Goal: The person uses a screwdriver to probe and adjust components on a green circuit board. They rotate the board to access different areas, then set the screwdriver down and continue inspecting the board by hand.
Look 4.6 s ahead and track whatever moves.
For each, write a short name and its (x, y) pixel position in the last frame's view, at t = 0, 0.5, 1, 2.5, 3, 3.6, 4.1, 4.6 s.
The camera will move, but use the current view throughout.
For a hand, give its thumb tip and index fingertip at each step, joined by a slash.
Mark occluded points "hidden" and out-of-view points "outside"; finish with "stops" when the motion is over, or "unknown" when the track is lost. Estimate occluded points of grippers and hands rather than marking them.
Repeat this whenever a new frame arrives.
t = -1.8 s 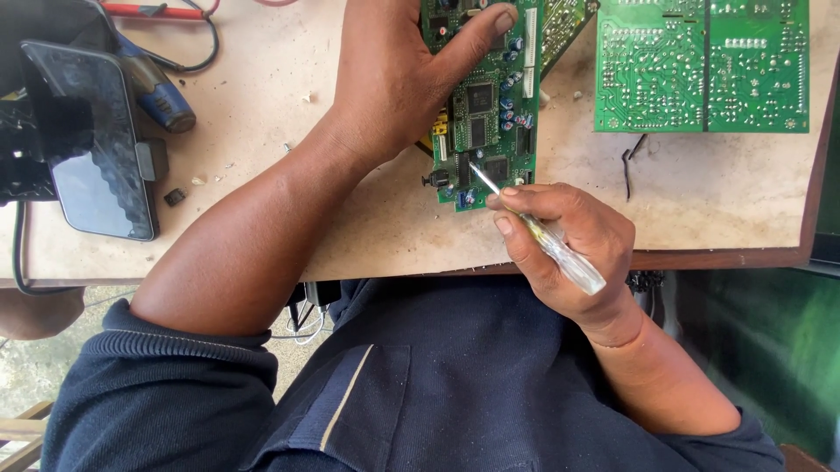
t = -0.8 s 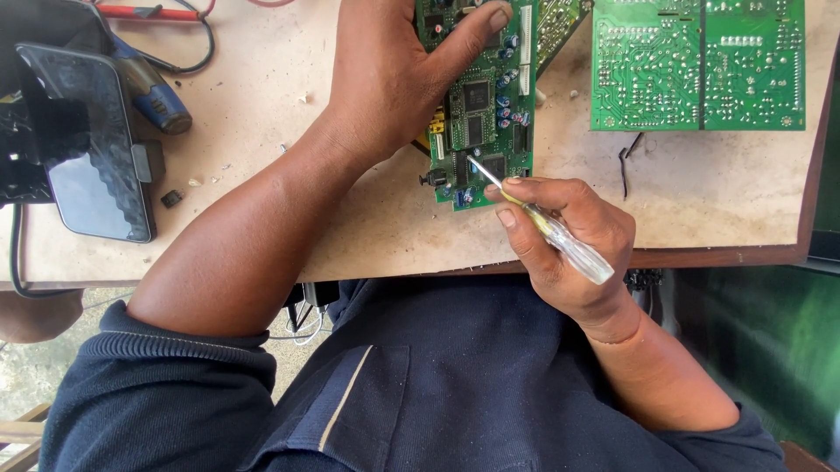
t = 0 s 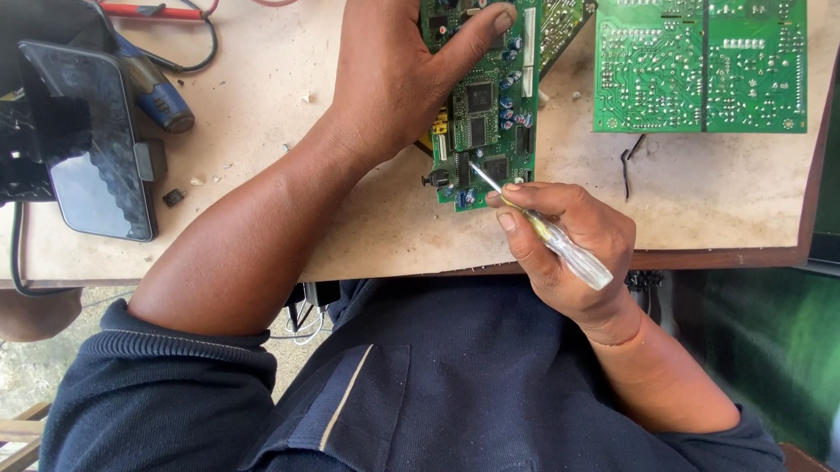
green circuit board with chips and blue capacitors: (483, 89) (484, 89) (483, 89) (481, 89) (483, 77) (547, 80) (473, 228) (543, 226)
screwdriver with clear and yellow handle: (543, 229) (545, 236) (545, 242) (550, 237) (581, 236) (719, 221) (626, 259) (749, 198)
left hand: (500, 4)/outside (504, 5)/outside (502, 6)/outside (500, 5)/outside outside/(397, 36) (469, 46)/outside (388, 282)/(427, 180) (423, 310)/(464, 228)
right hand: (510, 210)/(513, 195) (509, 214)/(513, 202) (509, 218)/(513, 209) (515, 216)/(520, 205) (545, 216)/(544, 202) (558, 250)/(686, 200) (568, 263)/(587, 258) (626, 214)/(722, 185)

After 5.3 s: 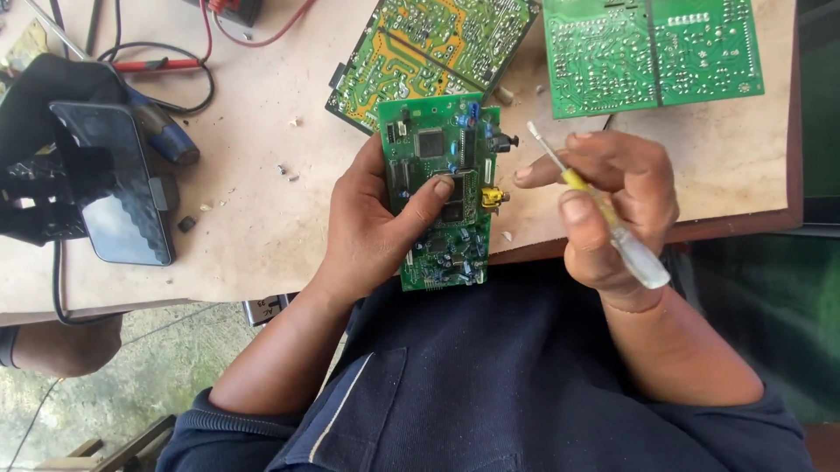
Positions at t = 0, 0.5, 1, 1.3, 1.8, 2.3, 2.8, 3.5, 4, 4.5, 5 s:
screwdriver with clear and yellow handle: (597, 206) (529, 203) (525, 198) (522, 199) (526, 197) (525, 213) (528, 197) (527, 207) (528, 199) (534, 207) (534, 216)
left hand: (443, 180)/(434, 141) (449, 181)/(413, 135) stops
right hand: (570, 192)/(579, 147) (498, 186)/(503, 169) (493, 183)/(501, 163) (493, 185)/(499, 167) (494, 183)/(503, 165) (495, 195)/(499, 182) (497, 184)/(503, 162) (495, 190)/(502, 177) (494, 186)/(505, 167) (503, 190)/(509, 175) (503, 193)/(509, 185)

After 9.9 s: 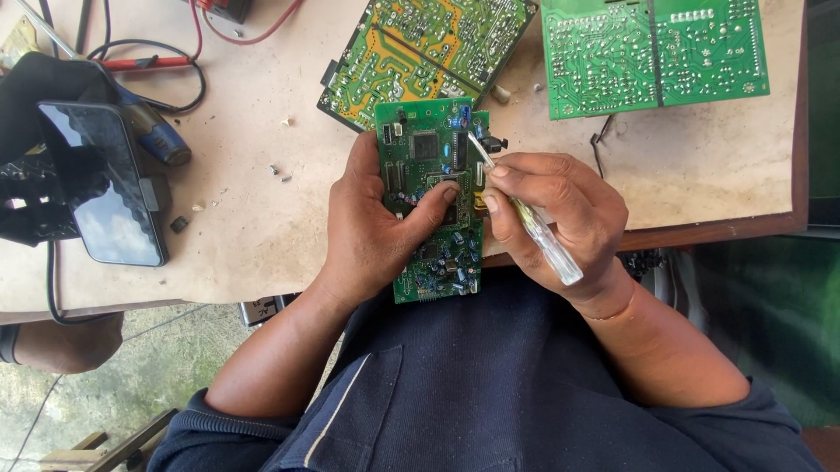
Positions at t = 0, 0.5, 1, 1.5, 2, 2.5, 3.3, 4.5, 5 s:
green circuit board with chips and blue capacitors: (432, 199) (434, 200) (433, 200) (433, 200) (433, 201) (433, 201) (424, 194) (413, 194) (416, 192)
screwdriver with clear and yellow handle: (524, 208) (533, 223) (527, 220) (527, 212) (532, 230) (527, 226) (586, 205) (552, 222) (532, 218)
left hand: (450, 183)/(411, 146) (454, 185)/(415, 150) (448, 185)/(413, 144) (451, 185)/(415, 144) (451, 186)/(414, 148) (451, 185)/(412, 154) (435, 178)/(405, 129) (434, 186)/(393, 135) (435, 184)/(392, 132)
right hand: (492, 188)/(499, 177) (502, 203)/(509, 193) (496, 196)/(501, 188) (497, 192)/(503, 181) (499, 210)/(504, 202) (494, 206)/(502, 200) (558, 191)/(567, 172) (523, 205)/(520, 189) (501, 199)/(500, 190)

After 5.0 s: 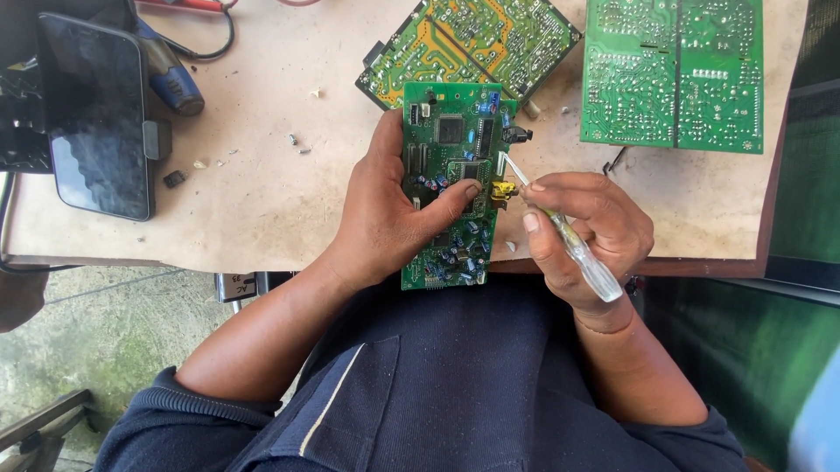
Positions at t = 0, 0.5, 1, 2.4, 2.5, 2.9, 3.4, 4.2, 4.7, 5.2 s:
green circuit board with chips and blue capacitors: (451, 185) (449, 184) (451, 185) (459, 188) (456, 188) (456, 186) (457, 187) (454, 179) (474, 167) (520, 210)
screwdriver with clear and yellow handle: (560, 227) (562, 233) (551, 216) (600, 226) (684, 241) (804, 272) (835, 285) (553, 229) (632, 243) (627, 219)
left hand: (473, 180)/(438, 122) (471, 179)/(435, 124) (475, 180)/(437, 124) (478, 180)/(438, 134) (479, 179)/(438, 137) (477, 180)/(438, 132) (481, 179)/(440, 133) (468, 173)/(449, 109) (424, 150)/(409, 99) (445, 216)/(432, 163)
right hand: (533, 205)/(534, 196) (531, 210)/(529, 203) (523, 196)/(528, 178) (580, 207)/(562, 189) (677, 216)/(633, 201) (825, 235)/(768, 260) outside/(806, 264) (530, 225)/(534, 187) (589, 239)/(610, 193) (599, 197)/(607, 166)

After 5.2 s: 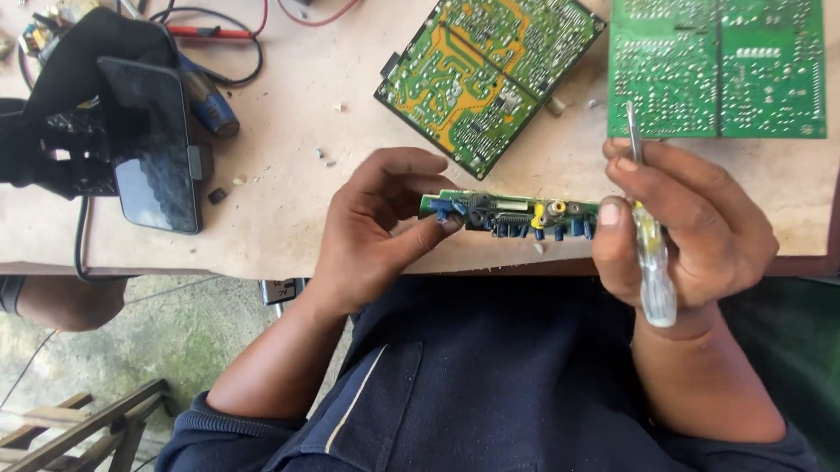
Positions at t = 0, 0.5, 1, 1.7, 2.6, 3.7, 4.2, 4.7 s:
green circuit board with chips and blue capacitors: (532, 214) (539, 191) (534, 159) (510, 129) (514, 134) (509, 127) stops
screwdriver with clear and yellow handle: (646, 220) (606, 306) (544, 291) (543, 257) (518, 266) (518, 260) (504, 271) (511, 272)
left hand: (456, 221)/(441, 169) (449, 221)/(453, 193) (445, 222)/(439, 191) (451, 220)/(445, 162) (445, 220)/(451, 175) (450, 216)/(448, 171) stops
right hand: (614, 198)/(622, 165) (562, 284)/(573, 265) (501, 271)/(504, 254) (491, 234)/(502, 216) (447, 230)/(460, 229) (466, 221)/(475, 219) (462, 234)/(469, 227) (457, 236)/(464, 230)

